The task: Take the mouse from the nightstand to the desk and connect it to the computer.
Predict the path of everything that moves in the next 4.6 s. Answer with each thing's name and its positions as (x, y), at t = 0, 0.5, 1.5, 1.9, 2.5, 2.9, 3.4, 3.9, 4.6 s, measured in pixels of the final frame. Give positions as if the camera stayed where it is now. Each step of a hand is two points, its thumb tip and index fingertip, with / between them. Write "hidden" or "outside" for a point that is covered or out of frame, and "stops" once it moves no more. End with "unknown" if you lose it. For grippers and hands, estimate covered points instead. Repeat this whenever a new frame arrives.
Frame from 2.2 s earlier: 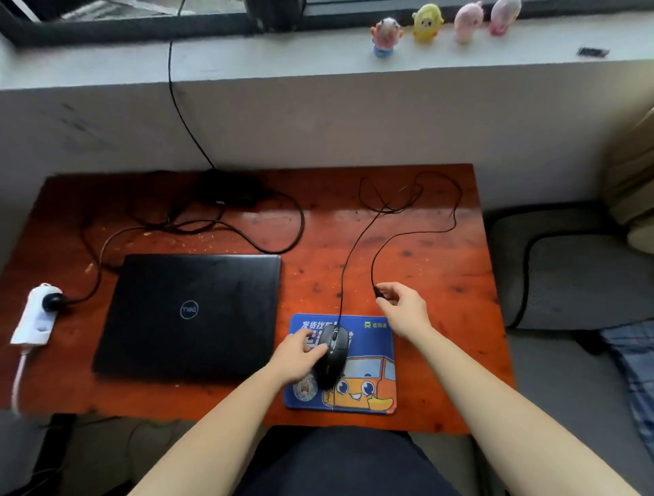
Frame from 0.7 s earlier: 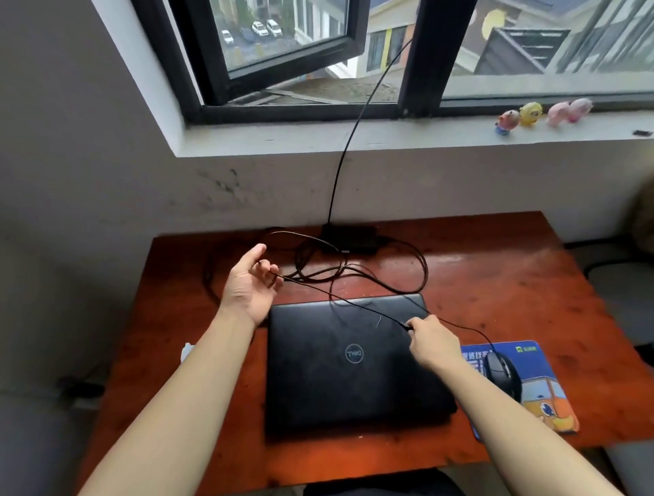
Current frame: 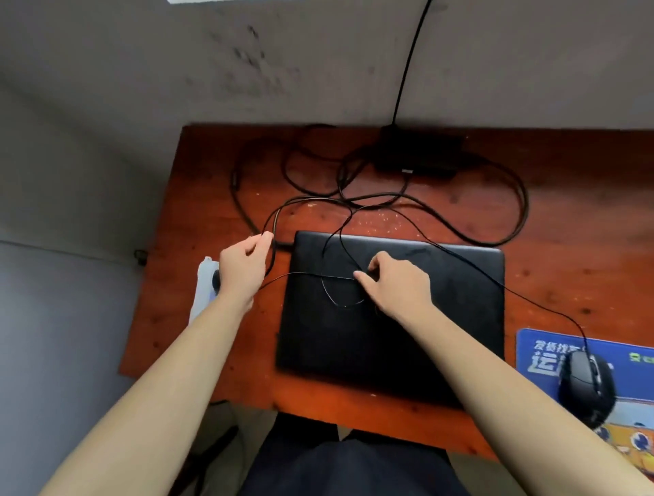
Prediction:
black mouse cable with USB plug: (366, 276) (369, 217) (296, 245) (305, 282) (277, 271) (268, 275) (256, 274) (255, 281) (276, 281)
left hand: (270, 232)/(275, 241) (280, 226)/(280, 224) (244, 204)/(245, 196) (260, 276)/(259, 259) (272, 283)/(272, 268) (261, 283)/(263, 266) (256, 273)/(259, 273) (256, 280)/(225, 258) (267, 283)/(272, 273)
right hand: (358, 269)/(373, 268) (427, 194)/(434, 193) (332, 235)/(338, 232) (308, 247)/(301, 261) (297, 252)/(296, 251) (294, 243)/(297, 238) (294, 239)/(296, 225) (304, 271)/(311, 253) (311, 272)/(311, 251)

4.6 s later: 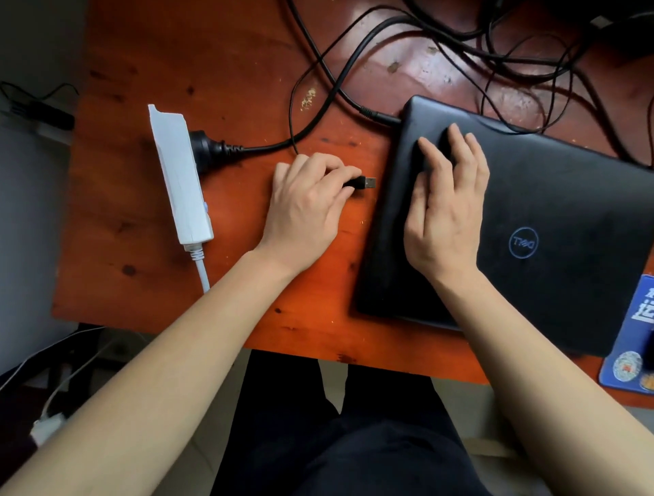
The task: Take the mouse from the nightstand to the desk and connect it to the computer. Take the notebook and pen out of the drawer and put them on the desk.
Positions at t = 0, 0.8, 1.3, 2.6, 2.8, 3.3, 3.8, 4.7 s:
black mouse cable with USB plug: (360, 183) (367, 208) (371, 201) (364, 199) (364, 199) (364, 199) hidden hidden
left hand: (345, 185)/(352, 169) (347, 198)/(354, 190) (344, 196)/(358, 188) (343, 170)/(333, 144) (355, 166)/(324, 118) unknown
right hand: (430, 176)/(431, 140) (430, 177)/(430, 140) (430, 179)/(430, 142) (435, 179)/(431, 140) (458, 174)/(449, 135) unknown

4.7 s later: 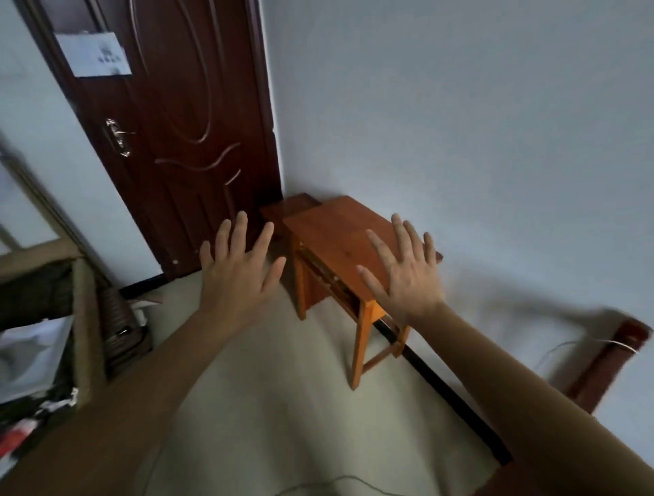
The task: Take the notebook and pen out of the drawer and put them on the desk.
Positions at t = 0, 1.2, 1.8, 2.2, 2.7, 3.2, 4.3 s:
left hand: (278, 261)/(265, 231) (231, 117)/(226, 109) (273, 109)/(271, 101) (283, 112)/(288, 104) (281, 151)/(287, 147) (268, 192)/(270, 189) (265, 213)/(265, 220)
right hand: (361, 265)/(371, 230) (262, 124)/(273, 112) (295, 121)/(307, 112) (299, 127)/(314, 123) (294, 160)/(309, 158) (281, 207)/(296, 210) (279, 239)/(290, 253)

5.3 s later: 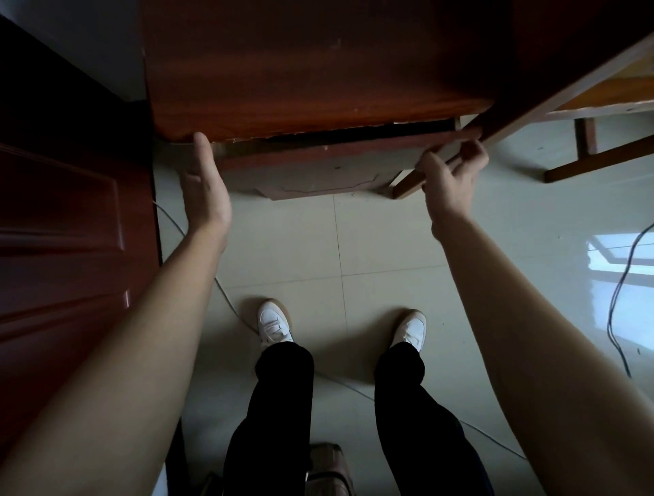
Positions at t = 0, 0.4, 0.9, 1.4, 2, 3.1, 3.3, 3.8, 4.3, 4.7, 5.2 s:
wooden nightstand drawer: (329, 149) (336, 174) (332, 179) stops
gray ring-bound notebook: hidden (348, 151) (348, 151) (348, 151) (350, 155) (329, 232) (321, 231) (247, 42) (256, 69) (252, 61) (248, 46)
black and clear pen: hidden hidden hidden hidden hidden hidden hidden (313, 188) (315, 194) (313, 182) (254, 37)
left hand: (196, 136)/(201, 149) (239, 207)/(226, 210) (251, 217)/(223, 209) (291, 158)/(269, 142) (249, 142)/(251, 149) (274, 184)/(240, 231) (263, 193)/(214, 237) (200, 78)/(206, 101) (210, 83)/(186, 97) (199, 83)/(185, 90) (206, 88)/(187, 90)
right hand: (420, 158)/(457, 144) (427, 204)/(450, 185) (418, 191)/(462, 150) (391, 155)/(379, 153) (385, 140)/(378, 149) (387, 245)/(373, 233) (388, 249)/(369, 231) (360, 185)/(357, 173) (318, 192)/(331, 181) (337, 177)/(346, 178) (278, 51)/(291, 45)

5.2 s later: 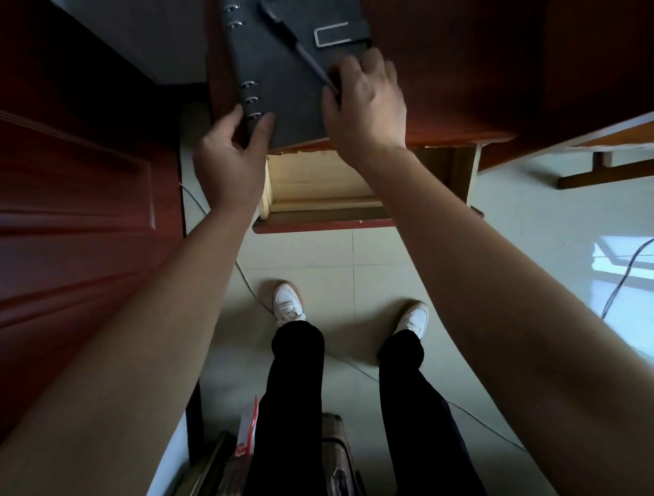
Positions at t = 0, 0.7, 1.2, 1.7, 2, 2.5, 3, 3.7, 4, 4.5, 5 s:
wooden nightstand drawer: (358, 190) (367, 189) (370, 171) (365, 153) (351, 151) (351, 151) (351, 151) (351, 151) hidden hidden hidden
gray ring-bound notebook: (296, 61) (300, 73) (300, 73) (300, 73) (300, 73) (298, 54) (303, 76) (296, 134) (289, 142) (440, 101) outside
black and clear pen: (300, 49) (303, 59) (303, 59) (303, 59) (303, 59) (303, 59) (333, 58) (359, 108) (430, 107) (651, 159) outside
left hand: (268, 114)/(245, 108) (290, 207)/(300, 234) (258, 140)/(294, 152) (259, 118)/(299, 141) (245, 135)/(274, 157) (235, 88)/(256, 127) (232, 59)/(259, 87) (250, 147)/(255, 145) (210, 144)/(215, 147) outside unknown
right hand: (333, 83)/(342, 74) (422, 206)/(453, 222) (491, 147)/(456, 160) (468, 105)/(443, 118) (463, 115)/(445, 147) (305, 73)/(351, 8) (340, 47)/(346, 53) (350, 97)/(356, 130) (394, 95)/(380, 115) outside unknown

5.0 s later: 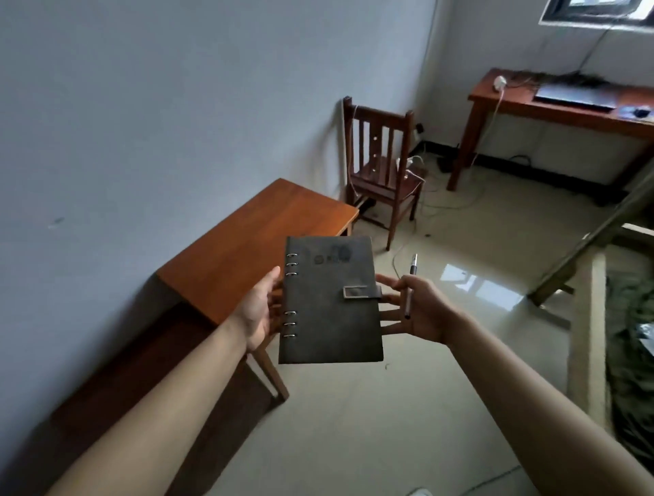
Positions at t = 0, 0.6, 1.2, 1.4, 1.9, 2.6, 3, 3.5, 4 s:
gray ring-bound notebook: (330, 299) (484, 250) (535, 166) (558, 151) (584, 108) (643, 69) outside outside outside
black and clear pen: (411, 286) (561, 254) (602, 171) (623, 156) (631, 111) outside outside outside outside
left hand: (281, 269)/(302, 284) (475, 193)/(475, 209) (525, 110)/(527, 129) (548, 96)/(548, 116) (585, 60)/(588, 74) (640, 28)/(641, 42) outside outside outside
right hand: (394, 291)/(367, 280) (571, 241)/(541, 229) (597, 146)/(580, 139) (619, 128)/(602, 124) (636, 89)/(626, 76) outside outside outside outside

